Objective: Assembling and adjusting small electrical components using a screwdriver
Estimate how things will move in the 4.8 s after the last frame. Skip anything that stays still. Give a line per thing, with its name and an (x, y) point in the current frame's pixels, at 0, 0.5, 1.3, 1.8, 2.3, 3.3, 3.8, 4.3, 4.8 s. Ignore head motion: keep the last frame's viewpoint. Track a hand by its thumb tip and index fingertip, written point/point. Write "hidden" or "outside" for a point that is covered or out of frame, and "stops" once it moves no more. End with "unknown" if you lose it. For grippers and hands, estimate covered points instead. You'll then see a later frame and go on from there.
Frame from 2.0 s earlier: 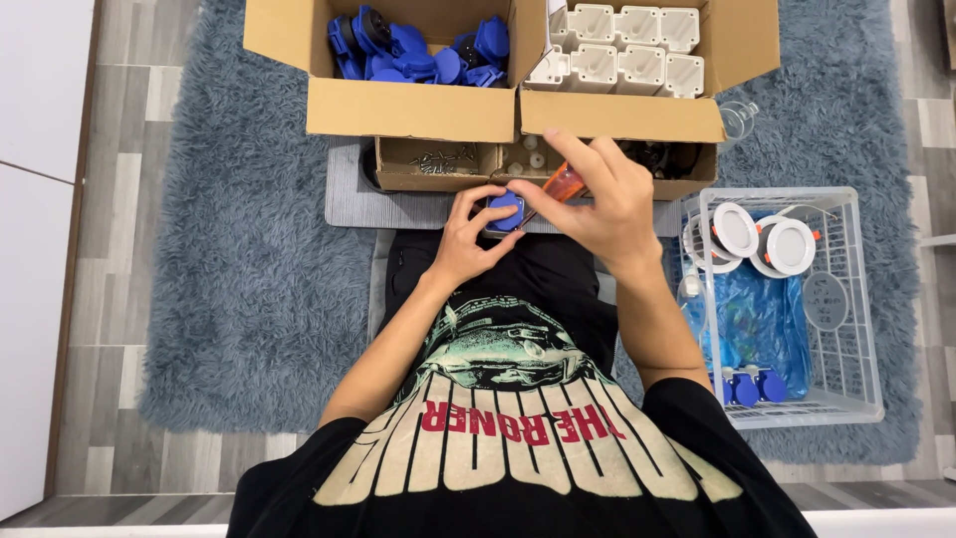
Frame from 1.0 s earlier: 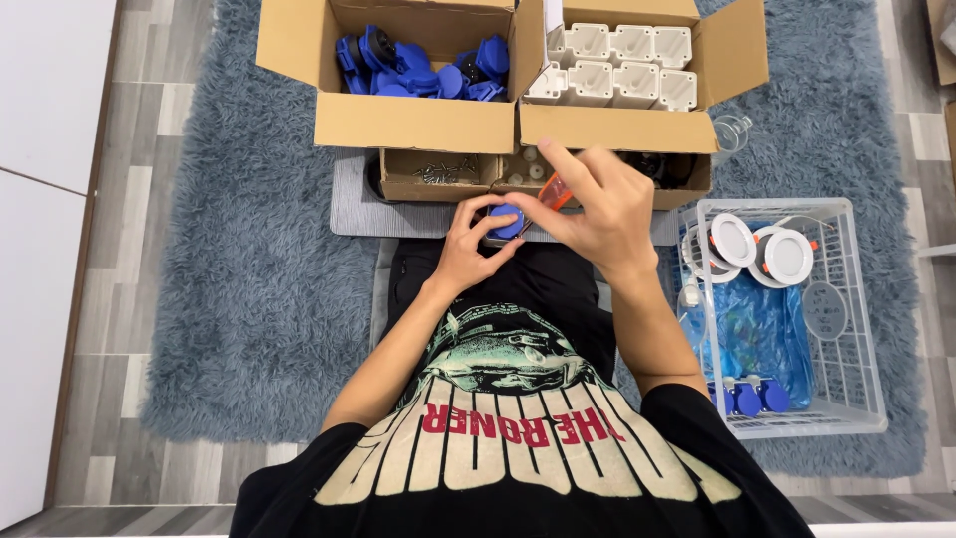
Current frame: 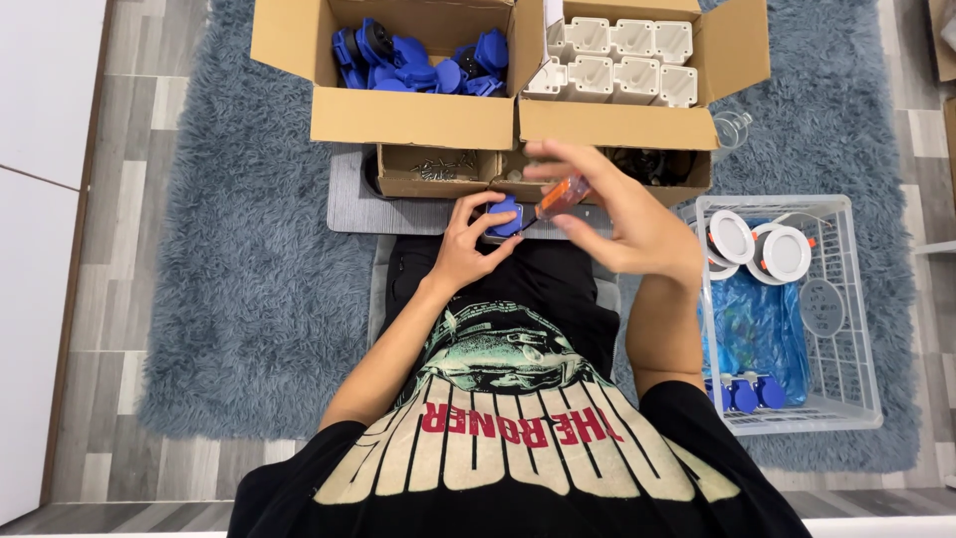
orange-handled screwdriver: (554, 200) (557, 196) (548, 200) (574, 167) (510, 180) (575, 178) (587, 179) stops
small metal screw: hidden hidden hidden hidden hidden (447, 180) (459, 180) stops
left hand: (521, 238)/(516, 214) (520, 239)/(516, 215) (520, 236)/(516, 214) (506, 243)/(512, 210) (492, 235)/(488, 206) (450, 186)/(453, 163) (447, 179)/(451, 173) (440, 171)/(450, 172) (456, 188)/(454, 187)
right hand: (554, 218)/(544, 139) (523, 194)/(544, 143) (522, 196)/(545, 149) (588, 166)/(646, 131) (504, 184)/(529, 169) (617, 170)/(651, 158) (632, 171)/(666, 160) (640, 175)/(672, 164) (645, 177)/(674, 165)

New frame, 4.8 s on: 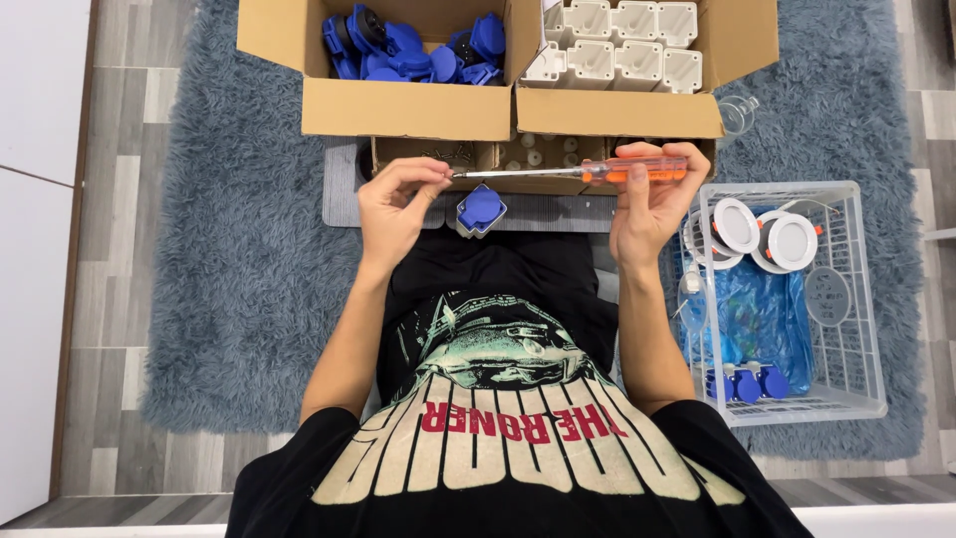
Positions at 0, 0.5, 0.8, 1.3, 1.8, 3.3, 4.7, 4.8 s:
orange-handled screwdriver: (589, 172) (584, 175) (578, 176) (589, 160) (559, 148) (531, 159) stops
small metal screw: (454, 175) (450, 182) (449, 184) (482, 220) (499, 198) hidden hidden hidden
left hand: (449, 178)/(447, 178) (449, 184)/(442, 180) (444, 185)/(437, 181) (478, 235)/(469, 201) (493, 234)/(485, 192) (496, 230)/(489, 203) stops
right hand: (643, 163)/(674, 150) (640, 169)/(669, 154) (628, 173)/(664, 149) (609, 151)/(673, 92) (567, 141)/(601, 87) (529, 173)/(516, 111) (499, 157)/(519, 105) (490, 156)/(517, 99)

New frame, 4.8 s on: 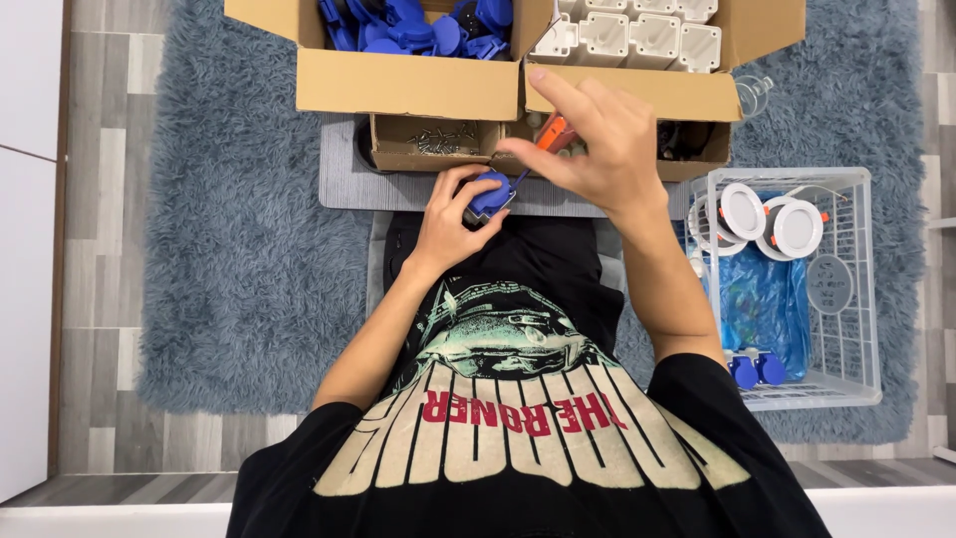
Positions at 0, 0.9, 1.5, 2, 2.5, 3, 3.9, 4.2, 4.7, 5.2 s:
orange-handled screwdriver: (548, 140) (552, 141) (547, 151) (553, 141) (548, 147) (544, 160) (557, 174) (573, 160) (511, 144) (556, 147)
left hand: (503, 212)/(497, 184) (503, 213)/(496, 184) (503, 213)/(496, 183) (502, 214)/(496, 184) (502, 214)/(496, 184) (501, 215)/(495, 185) (488, 236)/(497, 192) (486, 235)/(493, 189) (487, 224)/(483, 183) (479, 213)/(456, 170)
right hand: (502, 136)/(535, 75) (507, 125)/(543, 69) (551, 169)/(535, 104) (514, 134)/(541, 78) (529, 160)/(534, 101) (533, 170)/(531, 111) (553, 164)/(581, 112) (597, 157)/(647, 133) (522, 152)/(552, 132) (589, 153)/(620, 136)

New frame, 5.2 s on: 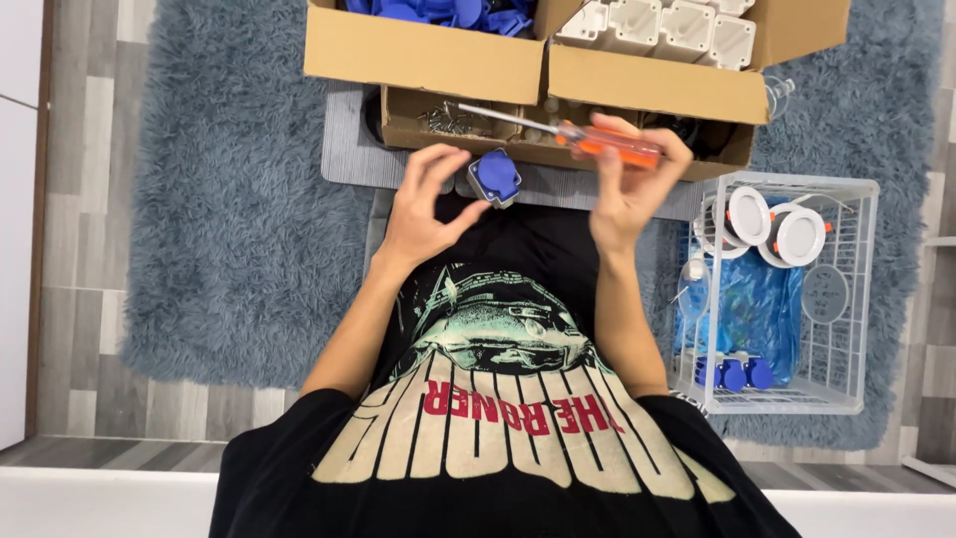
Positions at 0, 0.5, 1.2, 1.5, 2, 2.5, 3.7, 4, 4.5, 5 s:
orange-handled screwdriver: (574, 138) (595, 170) (613, 175) (623, 171) (618, 172) (616, 172) (621, 172) (632, 170) (616, 158) (579, 156)
small metal screw: hidden (451, 154) (469, 147) (487, 138) (481, 145) (479, 148) (486, 180) (509, 201) (542, 182) hidden
left hand: (486, 198)/(467, 151) (445, 168)/(442, 132) (453, 140)/(465, 133) (463, 106)/(477, 106) (473, 140)/(484, 133) (466, 155)/(476, 144) (478, 184)/(486, 176) (502, 209)/(513, 181) (513, 207)/(509, 166) (512, 204)/(512, 171)
right hand: (607, 146)/(641, 132) (659, 180)/(686, 163) (684, 186)/(710, 169) (698, 188)/(723, 172) (697, 187)/(720, 170) (690, 187)/(714, 170) (670, 175)/(722, 141) (673, 166)/(743, 115) (623, 151)/(677, 103) (590, 164)/(606, 105)

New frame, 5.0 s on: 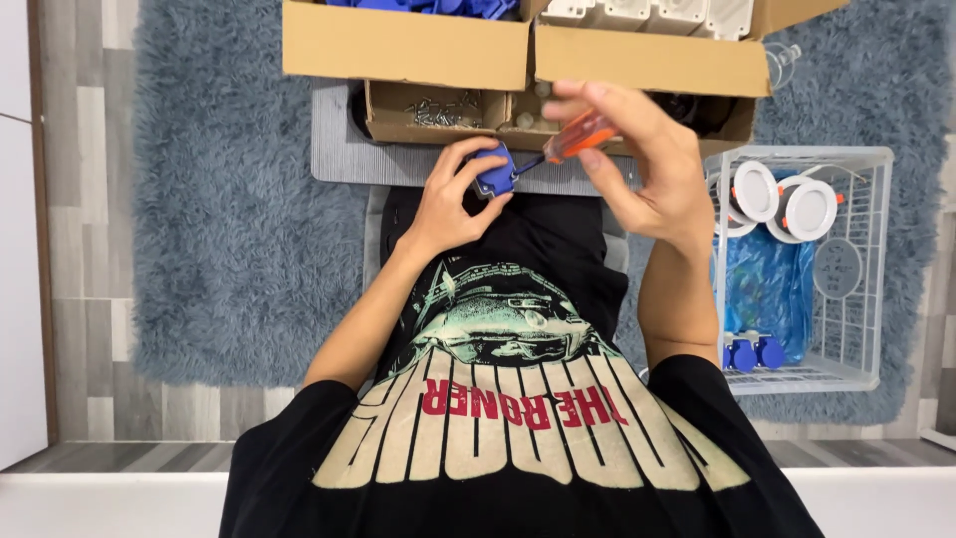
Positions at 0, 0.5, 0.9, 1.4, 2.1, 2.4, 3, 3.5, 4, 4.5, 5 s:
orange-handled screwdriver: (565, 145) (569, 140) (562, 153) (563, 140) (566, 132) (561, 140) (567, 134) (567, 158) (563, 147) (554, 161) (559, 147)
right hand: (577, 152)/(587, 90) (526, 138)/(569, 76) (567, 165)/(551, 105) (509, 143)/(553, 70) (534, 137)/(552, 76) (525, 148)/(546, 60) (526, 138)/(547, 71) (581, 172)/(548, 98) (515, 137)/(536, 76) (556, 168)/(536, 121) (522, 147)/(540, 79)

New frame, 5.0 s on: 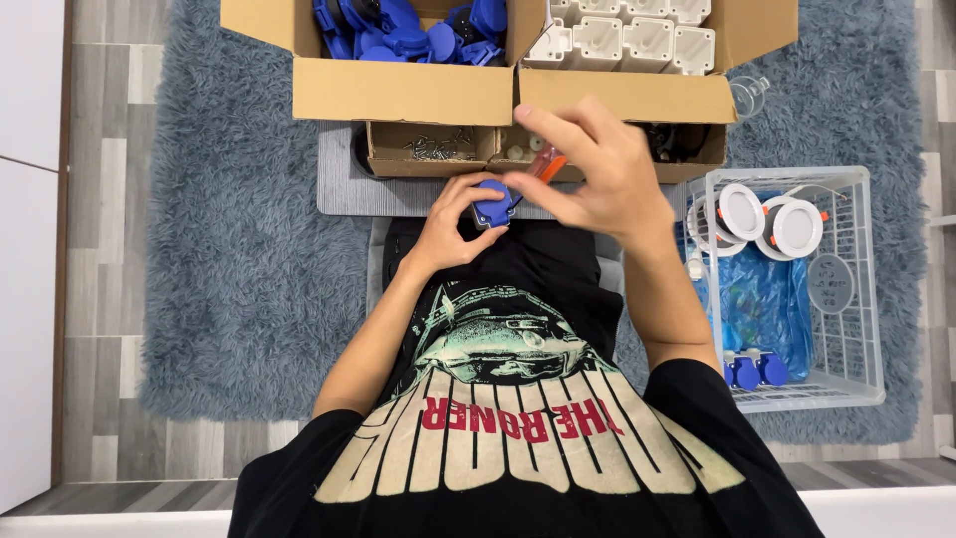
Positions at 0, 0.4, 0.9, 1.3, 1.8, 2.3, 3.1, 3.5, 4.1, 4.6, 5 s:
right hand: (510, 171)/(522, 111) (551, 194)/(534, 151) (525, 187)/(516, 116) (530, 178)/(526, 128) (549, 193)/(516, 138) (509, 165)/(527, 111) (514, 161)/(528, 118) (548, 197)/(517, 143) (505, 170)/(529, 112) (556, 197)/(527, 144) (515, 165)/(546, 125)

